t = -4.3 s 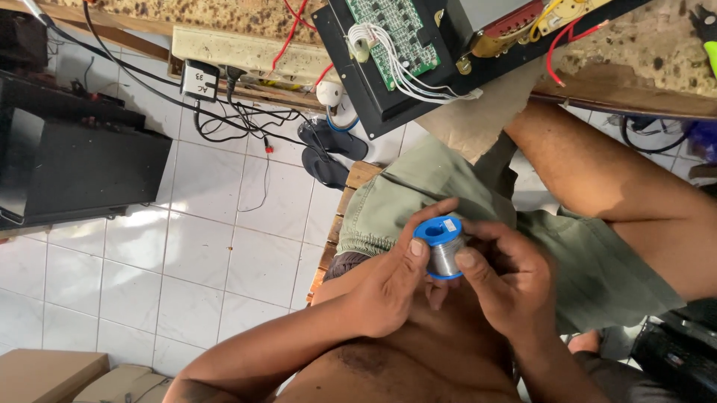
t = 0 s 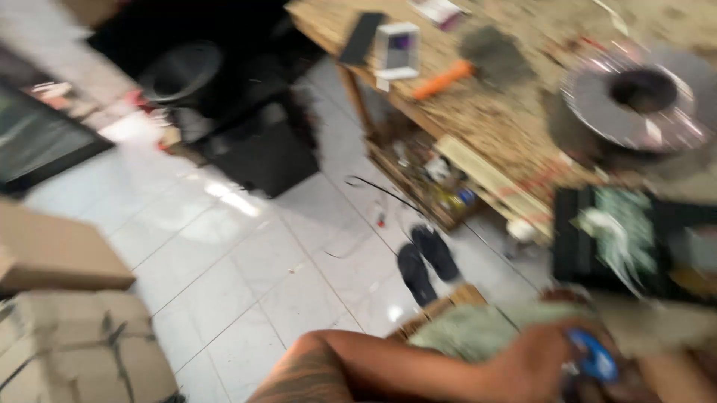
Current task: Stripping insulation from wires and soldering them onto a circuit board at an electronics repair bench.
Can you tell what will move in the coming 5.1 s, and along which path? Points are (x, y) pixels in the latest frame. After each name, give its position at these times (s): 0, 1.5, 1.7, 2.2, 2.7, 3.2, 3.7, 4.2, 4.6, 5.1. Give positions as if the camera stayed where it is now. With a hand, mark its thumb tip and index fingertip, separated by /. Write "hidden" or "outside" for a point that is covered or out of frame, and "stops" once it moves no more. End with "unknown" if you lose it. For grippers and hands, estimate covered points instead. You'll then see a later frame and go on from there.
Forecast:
blue spool of solder: (589, 356) (594, 349) (590, 349) (592, 349) (595, 351) (595, 350) (598, 365) (605, 350) (595, 348) (598, 348)
left hand: (570, 324)/(594, 339) (586, 317)/(623, 347) (576, 316)/(614, 348) (587, 324)/(620, 354) (594, 326)/(628, 356) (587, 326)/(624, 355) (617, 336)/(637, 377) (594, 322)/(626, 351) (597, 324)/(623, 351) (600, 325)/(626, 348)
right hand: (587, 398)/(601, 395) outside (602, 383)/outside (591, 386)/(624, 394) (595, 388)/(609, 391) (603, 389)/(637, 400) outside (619, 400)/(634, 394) (595, 378)/(612, 374) (598, 377)/(615, 380)

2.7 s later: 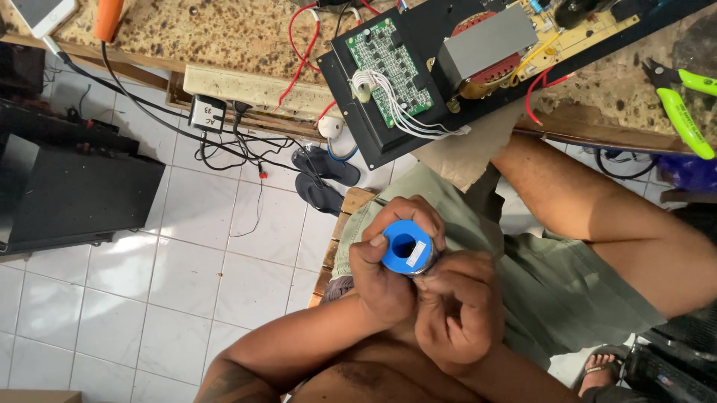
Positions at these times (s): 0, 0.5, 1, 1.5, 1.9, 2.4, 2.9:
blue spool of solder: (408, 249) (408, 246) (416, 259) (415, 239) (410, 241) (414, 239) (429, 231)
left hand: (383, 237)/(432, 238) (384, 233)/(432, 235) (403, 237)/(449, 252) (396, 217)/(439, 223) (395, 222)/(435, 227) (399, 220)/(437, 220) (434, 246)/(445, 191)
right hand: (430, 277)/(439, 275) (437, 272)/(463, 267) (459, 281)/(466, 285) (455, 271)/(464, 256) (430, 263)/(442, 248) (432, 260)/(447, 251) (463, 242)/(468, 251)

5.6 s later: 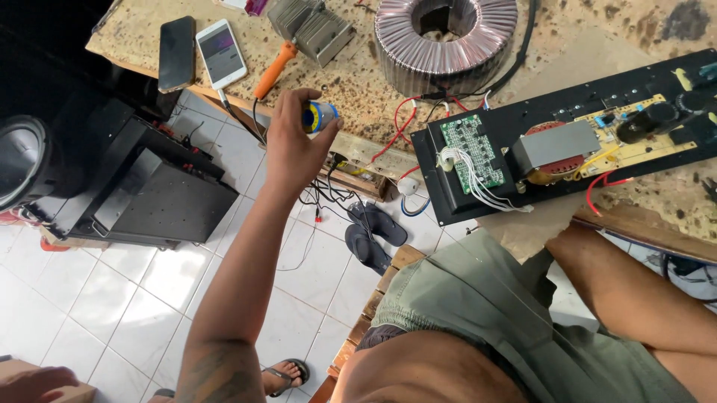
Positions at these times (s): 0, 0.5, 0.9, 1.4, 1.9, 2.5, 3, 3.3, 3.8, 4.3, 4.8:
blue spool of solder: (320, 116) (346, 89) stops
orange-handled soldering iron: (287, 53) (287, 53) (300, 53) (257, 26) (460, 178) (679, 402) outside outside (624, 301) (613, 272) (609, 268)
short piece of solder wire: hidden hidden hidden outside hidden hidden hidden hidden (533, 196) (538, 190) (539, 190)
left hand: (338, 122)/(315, 96) (362, 100)/(349, 80) (295, 70)/(277, 59) (254, 54)/(244, 65) (408, 222)/(397, 192) (609, 335)/(640, 313) (504, 259)/(515, 247) (517, 219)/(519, 214) (518, 207)/(513, 218) (524, 204)/(518, 213) (523, 203)/(519, 211)

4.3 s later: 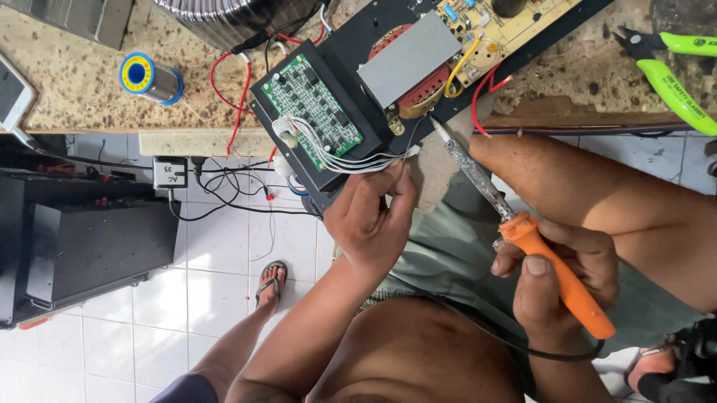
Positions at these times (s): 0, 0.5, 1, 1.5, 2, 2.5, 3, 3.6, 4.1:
orange-handled soldering iron: (518, 227) (513, 221) (512, 220) (509, 223) (508, 223) (564, 273) (581, 271) (573, 264) (574, 266)
short piece of solder wire: (410, 141) (411, 140) (413, 138) (415, 136) (419, 135) (425, 157) (465, 157) stops
left hand: (400, 165)/(394, 180) (398, 164)/(394, 179) (401, 160)/(397, 178) (403, 158)/(401, 171) (413, 151)/(408, 157) (413, 173)/(410, 175) (453, 177)/(446, 180) stops
right hand: (537, 259)/(548, 230) (532, 251)/(543, 222) (526, 249)/(539, 225) (522, 250)/(531, 231) (522, 249)/(527, 231) (591, 301)/(563, 296) (608, 303)/(619, 276) (595, 296)/(603, 272) (595, 295)/(604, 272)

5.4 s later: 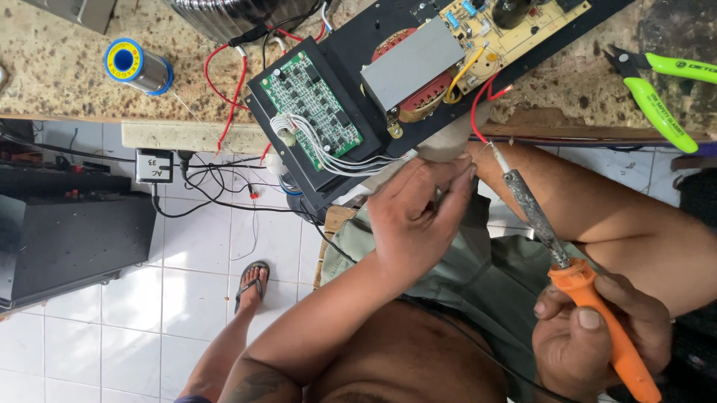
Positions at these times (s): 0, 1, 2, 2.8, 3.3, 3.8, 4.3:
orange-handled soldering iron: (570, 273) (569, 275) (567, 274) (569, 273) (569, 272) (594, 285) (622, 294)
left hand: (465, 168)/(463, 173) (470, 167)/(467, 172) (472, 158)/(472, 163) (474, 155)/(472, 165) (479, 162)/(473, 165) (469, 158)/(461, 165) (465, 144)/(465, 120)
right hand: (588, 304)/(598, 281) (589, 302)/(596, 280) (588, 301)/(597, 279) (587, 301)/(597, 277) (588, 300)/(595, 278) (619, 317)/(630, 284) (655, 337)/(655, 300)

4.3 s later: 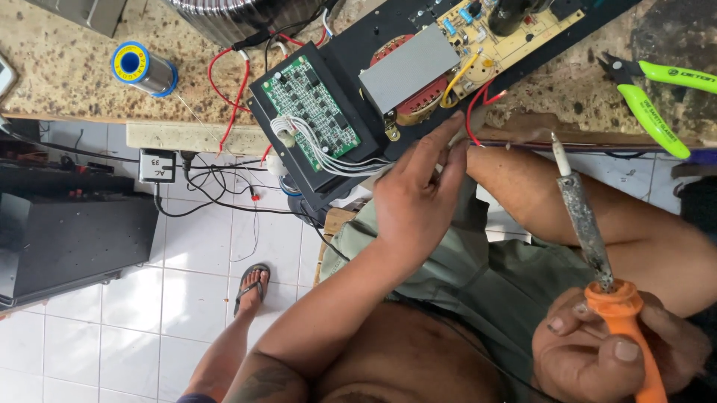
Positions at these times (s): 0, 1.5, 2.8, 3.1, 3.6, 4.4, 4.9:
orange-handled soldering iron: (609, 293) (554, 101) (534, 100) (556, 100) (604, 131) (618, 204) (625, 251)
red wire with stripped end: (468, 113) (460, 101) (461, 102) (463, 104) (478, 121) (469, 116) (469, 116)
left hand: (459, 145)/(457, 121) (448, 125)/(443, 143) (455, 125)/(452, 103) (452, 124)/(455, 100) (455, 122)/(449, 102) (381, 254)/(377, 256) (406, 212)/(402, 210)
right hand: (640, 335)/(643, 299) (496, 145)/(534, 129) (490, 133)/(510, 130) (480, 144)/(530, 133) (555, 162)/(503, 157) (549, 230)/(587, 215) (562, 280)/(598, 274)

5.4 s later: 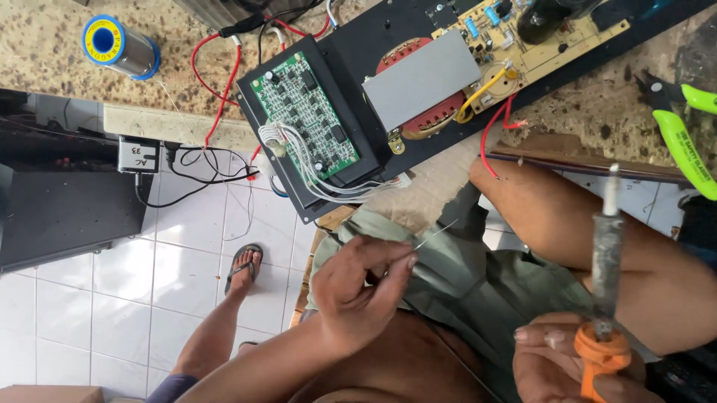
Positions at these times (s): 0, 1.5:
orange-handled soldering iron: (603, 336) (515, 256)
short piece of solder wire: (435, 235) (429, 161)
left hand: (412, 256)/(405, 249) (414, 188)/(412, 197)
right hand: (570, 402)/(604, 389) (531, 305)/(523, 289)

